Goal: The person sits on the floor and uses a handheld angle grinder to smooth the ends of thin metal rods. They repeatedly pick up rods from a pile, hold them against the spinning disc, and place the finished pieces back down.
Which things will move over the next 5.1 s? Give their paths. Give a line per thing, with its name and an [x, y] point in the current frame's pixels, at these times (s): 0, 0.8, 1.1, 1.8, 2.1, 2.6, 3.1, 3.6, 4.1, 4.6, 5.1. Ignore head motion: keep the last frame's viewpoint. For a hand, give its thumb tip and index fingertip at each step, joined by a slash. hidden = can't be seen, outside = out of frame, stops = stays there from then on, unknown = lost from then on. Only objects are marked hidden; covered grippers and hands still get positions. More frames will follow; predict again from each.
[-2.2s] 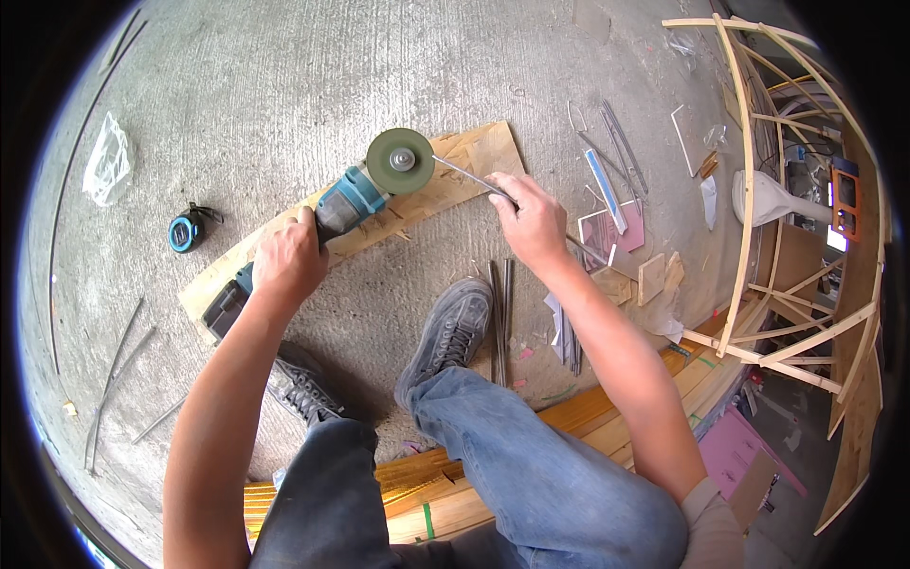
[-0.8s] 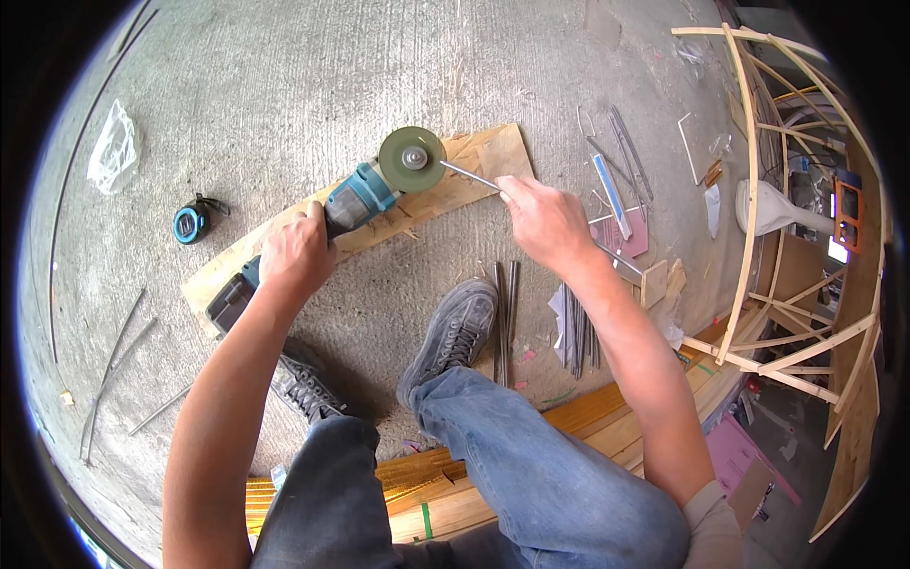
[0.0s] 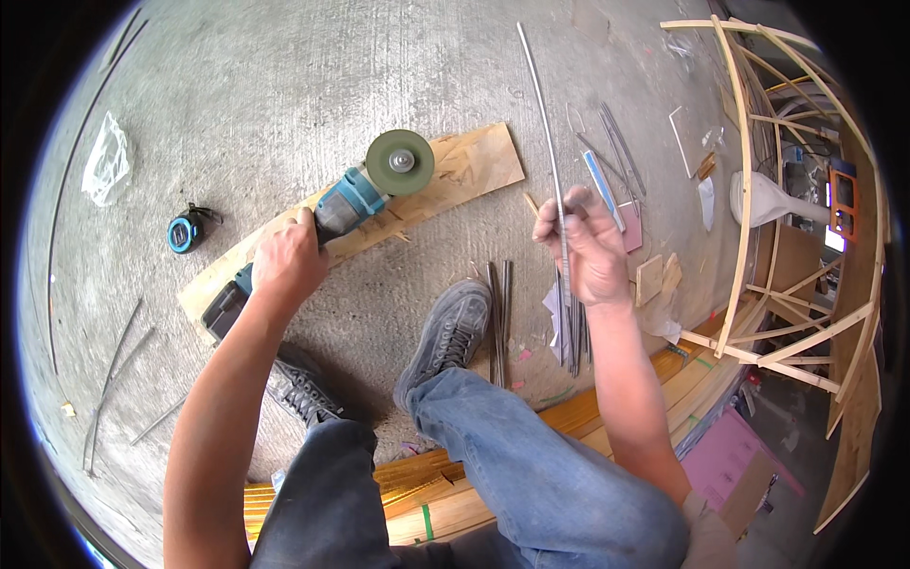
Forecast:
thin metal rod: [557, 192] [537, 225] [523, 220] [525, 201] [527, 200] [527, 202] [527, 211] [527, 213] [523, 216] [525, 220] [522, 224]
right hand: [568, 220]/[564, 176] [523, 205]/[512, 212] [491, 199]/[496, 201] [492, 187]/[482, 173] [490, 186]/[480, 175] [488, 187]/[480, 179] [486, 193]/[477, 182] [485, 192]/[478, 180] [481, 198]/[481, 184] [480, 198]/[480, 188] [480, 200]/[487, 194]

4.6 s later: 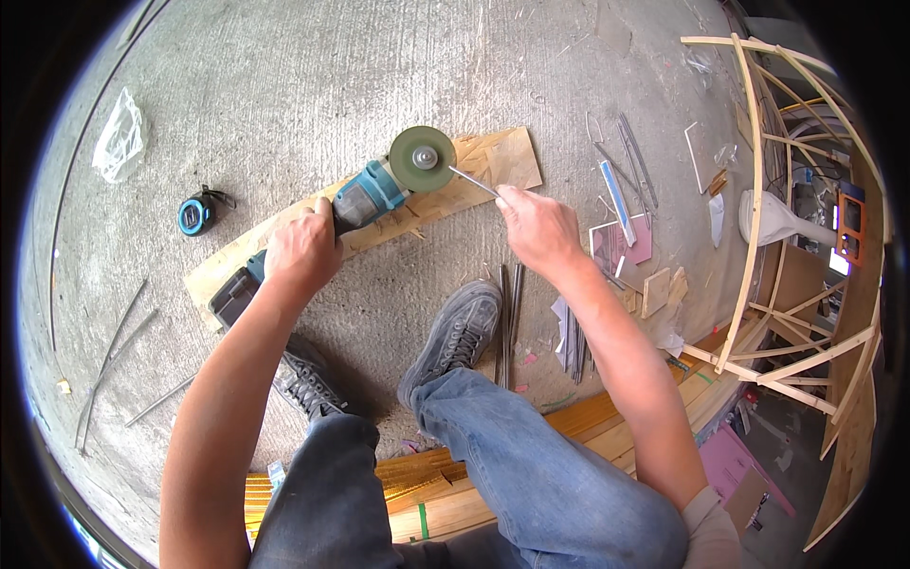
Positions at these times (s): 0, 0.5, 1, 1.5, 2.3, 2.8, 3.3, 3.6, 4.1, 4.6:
thin metal rod: [543, 226] [540, 230] [544, 226] [549, 220] [543, 229] [543, 234] [574, 310] [560, 313] stops
thin metal rod: hidden hidden hidden hidden hidden hidden hidden [513, 327] [522, 330] [538, 324]
right hand: [501, 200]/[500, 191] [500, 203]/[507, 198] [502, 200]/[510, 199] [512, 196]/[509, 192] [501, 204]/[510, 204] [498, 205]/[502, 211] [567, 290]/[576, 284] [507, 306]/[518, 304] [517, 310]/[525, 310] [532, 298]/[532, 308]

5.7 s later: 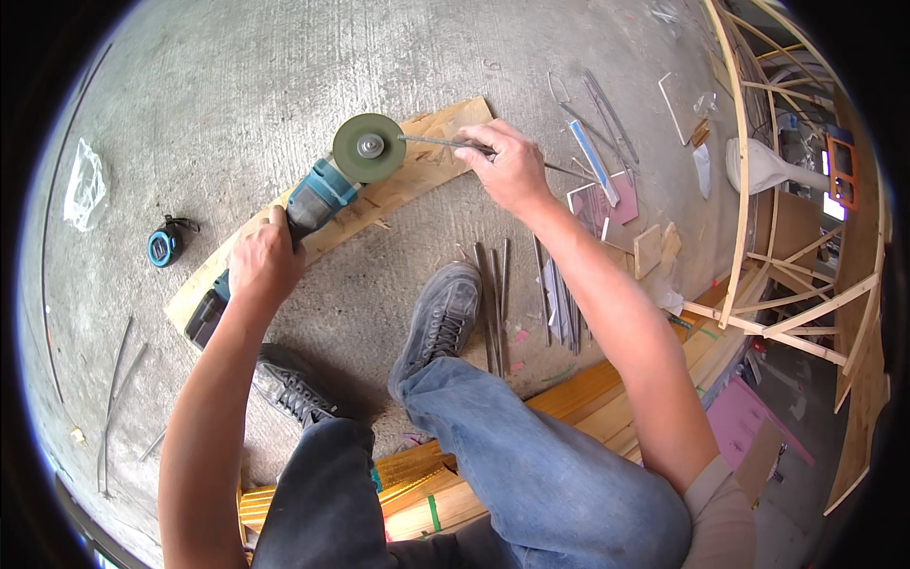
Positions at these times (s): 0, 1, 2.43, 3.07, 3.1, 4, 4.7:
thin metal rod: [505, 155] [522, 158] [514, 185] [512, 184] [512, 184] [509, 201] [531, 218]
right hand: [459, 150]/[460, 135] [476, 152]/[461, 145] [464, 169]/[464, 159] [463, 164]/[472, 169] [463, 164]/[472, 170] [481, 154]/[470, 157] [524, 221]/[524, 219]

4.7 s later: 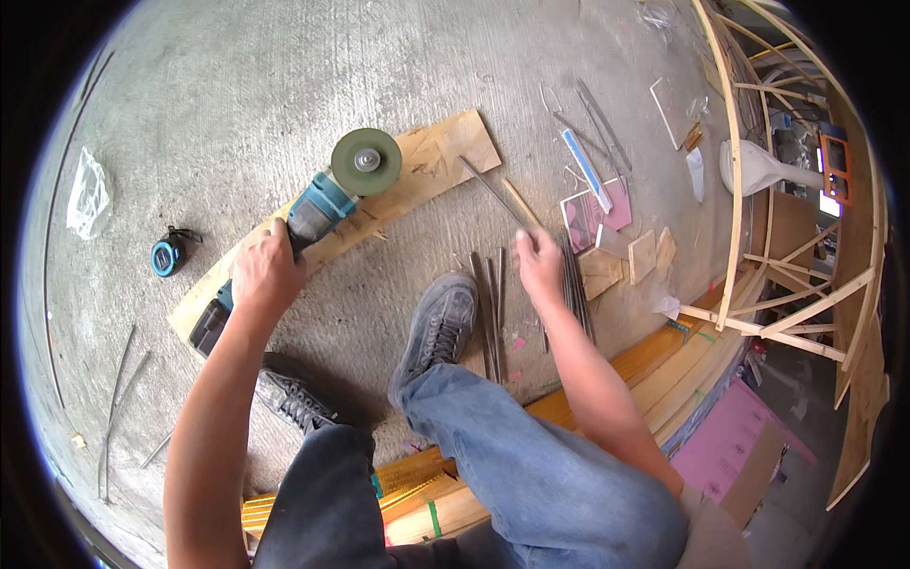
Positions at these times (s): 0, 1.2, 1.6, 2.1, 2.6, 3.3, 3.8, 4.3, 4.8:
thin metal rod: [523, 228] [498, 169] [499, 169] [499, 173] [498, 179] [501, 188] [499, 193] stops
right hand: [517, 230]/[517, 229] [465, 162]/[457, 149] [460, 163]/[448, 152] [457, 169]/[445, 158] [460, 171]/[446, 158] [460, 176]/[447, 163] [456, 183]/[449, 168] [454, 180]/[451, 170] [456, 180]/[456, 176]

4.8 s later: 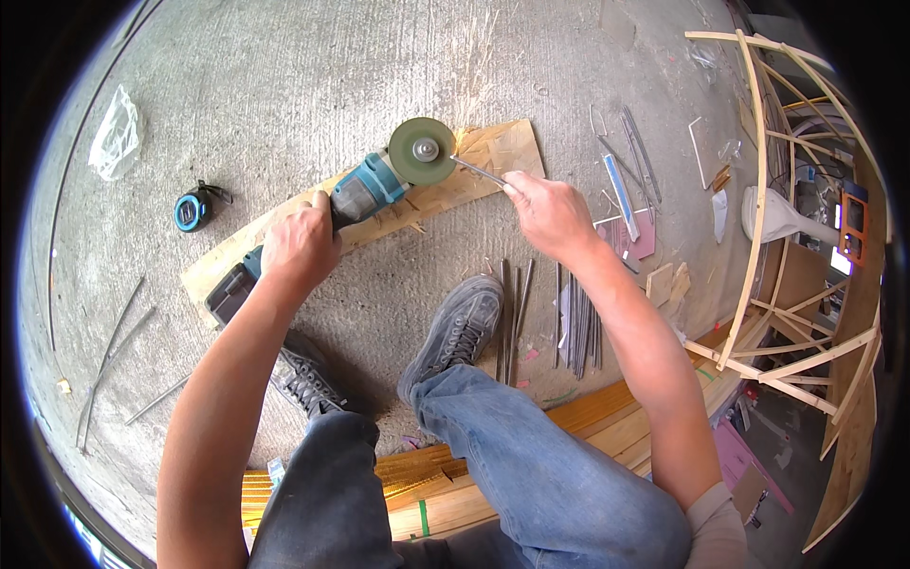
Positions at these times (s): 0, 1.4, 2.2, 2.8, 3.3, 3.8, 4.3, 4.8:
right hand: [509, 185]/[507, 182] [514, 185]/[509, 172] [513, 186]/[512, 180] [541, 188]/[526, 197] [524, 300]/[530, 304] [509, 316]/[519, 308] [504, 316]/[508, 307] [504, 315]/[507, 309]

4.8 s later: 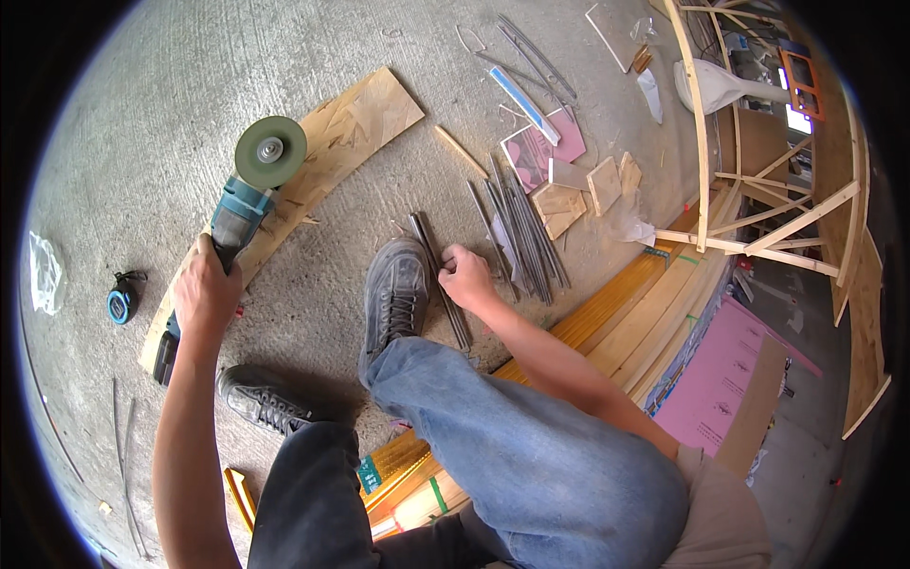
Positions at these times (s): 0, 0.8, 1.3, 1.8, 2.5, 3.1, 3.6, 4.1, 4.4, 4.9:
thin metal rod: [446, 276] [463, 225] [409, 134] [407, 126] [408, 131] [413, 139] [409, 144] stops
right hand: [442, 269]/[444, 261] [444, 207]/[446, 212] [370, 135]/[372, 121] [367, 129]/[359, 115] [365, 133]/[351, 129] [366, 143]/[356, 132] [366, 145]/[358, 134] [366, 140]/[362, 134] [367, 143]/[365, 130] [369, 145]/[360, 138]

